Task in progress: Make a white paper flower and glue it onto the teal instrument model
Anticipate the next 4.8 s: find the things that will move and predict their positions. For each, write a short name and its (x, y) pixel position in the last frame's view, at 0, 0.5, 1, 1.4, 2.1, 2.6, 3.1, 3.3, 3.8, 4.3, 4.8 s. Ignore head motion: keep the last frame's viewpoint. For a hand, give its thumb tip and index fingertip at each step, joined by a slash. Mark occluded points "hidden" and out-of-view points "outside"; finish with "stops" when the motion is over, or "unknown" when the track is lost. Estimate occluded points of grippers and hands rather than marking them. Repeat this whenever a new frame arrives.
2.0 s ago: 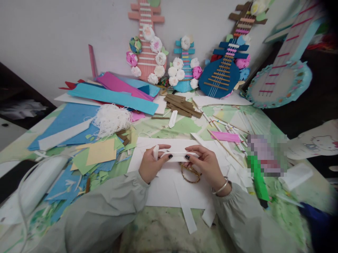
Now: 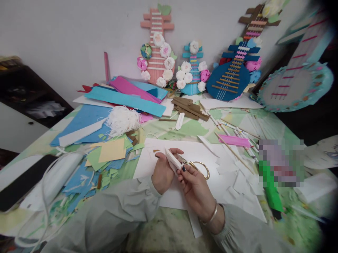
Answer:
folded white paper strip: (173, 172) (175, 177) (178, 183) (178, 193) (180, 189) (167, 166) (169, 168) (165, 169) (162, 170) stops
left hand: (162, 151)/(181, 153) (178, 152)/(182, 155) (193, 185)/(195, 176) (194, 189)/(192, 182) (196, 193)/(188, 187) (168, 167)/(172, 163) (162, 170)/(166, 166) (160, 171)/(163, 166) (156, 172)/(157, 163) (154, 171)/(150, 166) (152, 170)/(155, 161)
right hand: (181, 167)/(183, 168) (172, 176)/(178, 179) (191, 171)/(183, 159) (191, 171)/(184, 170) (194, 169)/(184, 165) (180, 165)/(180, 165) (179, 165)/(173, 161) (179, 166)/(169, 163) (177, 167)/(170, 164) stops

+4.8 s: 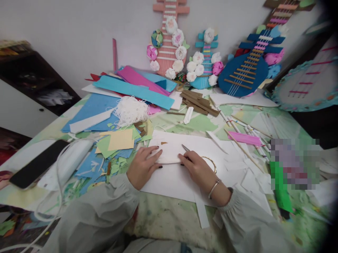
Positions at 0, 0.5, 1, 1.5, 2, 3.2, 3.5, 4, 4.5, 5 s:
folded white paper strip: (168, 160) (172, 162) (186, 153) (169, 152) (171, 159) (172, 156) (171, 153) stops
creased white paper piece: (217, 142) (217, 142) (212, 141) (211, 138) (209, 138) (190, 168) (191, 166) (190, 169) (190, 171) (191, 166)
left hand: (160, 161)/(163, 153) (173, 165)/(173, 150) (188, 158)/(185, 164) (181, 145)/(169, 148) (177, 139)/(176, 148) (193, 164)/(185, 162) (191, 162)/(183, 158) (188, 163)/(188, 155) (185, 161)/(187, 156) (191, 163)/(185, 152)
right hand: (184, 161)/(177, 157) (182, 162)/(178, 160) (212, 143)/(206, 139) (216, 146)/(219, 143) (215, 146)/(218, 144) (187, 168)/(191, 157) (192, 163)/(192, 157) (194, 167)/(191, 158) (197, 170)/(193, 167) (200, 164)/(197, 157)

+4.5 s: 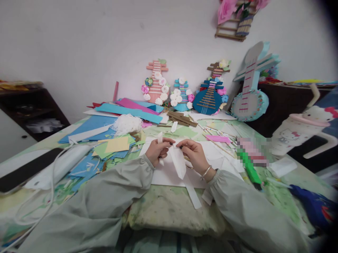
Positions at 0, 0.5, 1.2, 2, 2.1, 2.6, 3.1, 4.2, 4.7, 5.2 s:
folded white paper strip: (160, 140) (160, 140) (162, 141) (162, 140) (162, 141) (162, 141) (161, 139) (155, 137) (155, 134) (150, 133)
creased white paper piece: (178, 161) (179, 158) (180, 159) (181, 158) (180, 158) (181, 157) (180, 156) (173, 148) (173, 149) (168, 145)
rounded white paper petal strip: (174, 126) (174, 126) (174, 126) (174, 126) (174, 126) (174, 126) (174, 126) (174, 126) (174, 126) (174, 120)
left hand: (172, 145)/(173, 143) (177, 144)/(172, 141) (177, 145)/(175, 144) (175, 145)/(175, 143) (175, 145)/(174, 143) (177, 145)/(173, 145) (173, 141)/(171, 143) (169, 138)/(163, 139) (169, 138)/(162, 138) (163, 135)/(158, 136)
right hand: (181, 148)/(178, 147) (183, 145)/(181, 142) (176, 147)/(178, 149) (177, 149)/(178, 146) (177, 150)/(178, 146) (176, 149)/(177, 146) (176, 150)/(175, 150) (179, 140)/(179, 141) (175, 124)/(178, 124) (176, 123)/(178, 123)

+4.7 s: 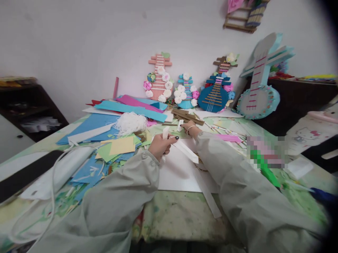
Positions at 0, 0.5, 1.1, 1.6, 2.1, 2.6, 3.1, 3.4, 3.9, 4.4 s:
folded white paper strip: (165, 134) (159, 134) (166, 137) (170, 139) (168, 139) (168, 138) (168, 138) (169, 138) (169, 139) (172, 140)
creased white paper piece: (186, 151) (179, 146) (189, 148) (192, 149) (193, 148) hidden hidden hidden hidden hidden
rounded white paper petal strip: (180, 125) (184, 118) (191, 144) (194, 146) (196, 147) stops
left hand: (181, 139)/(173, 139) (172, 136)/(167, 136) (179, 138)/(174, 137) (185, 141)/(181, 139) (184, 139)/(182, 138) (182, 138)/(177, 138) (184, 139)/(182, 136) (185, 140)/(183, 138) (186, 141)/(183, 139) (189, 144)/(185, 140)
right hand: (181, 123)/(184, 123) (186, 123)/(187, 122) (200, 145)/(200, 144) (201, 147)/(201, 147) (202, 147)/(202, 147) (200, 152)/(199, 142) (201, 150)/(196, 142) (204, 145)/(200, 143) (204, 145)/(206, 148) (203, 146)/(206, 148)

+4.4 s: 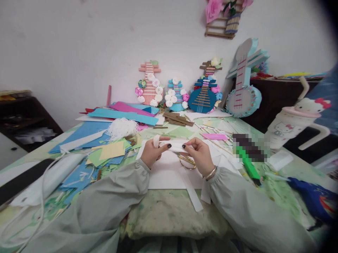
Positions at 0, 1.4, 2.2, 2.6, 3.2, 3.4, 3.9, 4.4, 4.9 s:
folded white paper strip: (156, 141) (154, 141) (151, 139) (153, 139) (160, 144) (159, 143) (167, 160) (167, 173) (168, 166)
rounded white paper petal strip: (176, 145) (175, 148) (175, 145) (173, 150) (166, 152) (166, 153) hidden hidden hidden
left hand: (171, 143)/(170, 140) (170, 144)/(168, 143) (165, 143)/(166, 142) (168, 141)/(165, 139) (177, 146)/(169, 147) (174, 142)/(169, 146) (178, 154)/(178, 149) (179, 164)/(181, 156) (180, 166)/(178, 160)
right hand: (182, 145)/(188, 146) (181, 149)/(179, 145) (187, 148)/(182, 146) (177, 153)/(179, 155) (169, 156)/(171, 159) (167, 158)/(170, 160) (178, 151)/(179, 147) (179, 155)/(175, 156) (178, 157)/(178, 157)

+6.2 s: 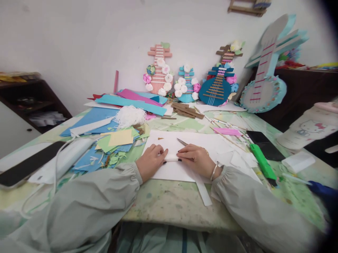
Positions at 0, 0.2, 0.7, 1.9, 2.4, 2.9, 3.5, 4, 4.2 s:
folded white paper strip: (171, 158) (170, 159) (172, 165) (169, 167) (171, 161) stops
left hand: (164, 158)/(170, 153) (163, 159)/(167, 155) (163, 166)/(167, 163) (160, 169)/(162, 167) (164, 162)/(166, 161) (160, 163)/(162, 157) (160, 163)/(161, 159) (162, 162)/(163, 158) (163, 161)/(166, 159)
right hand: (180, 157)/(174, 158) (181, 158)/(176, 154) (185, 164)/(180, 165) (184, 168)/(183, 168) (182, 161)/(179, 160) (183, 160)/(179, 160) (187, 159)/(182, 156) (183, 159)/(179, 157) (180, 161)/(175, 156)

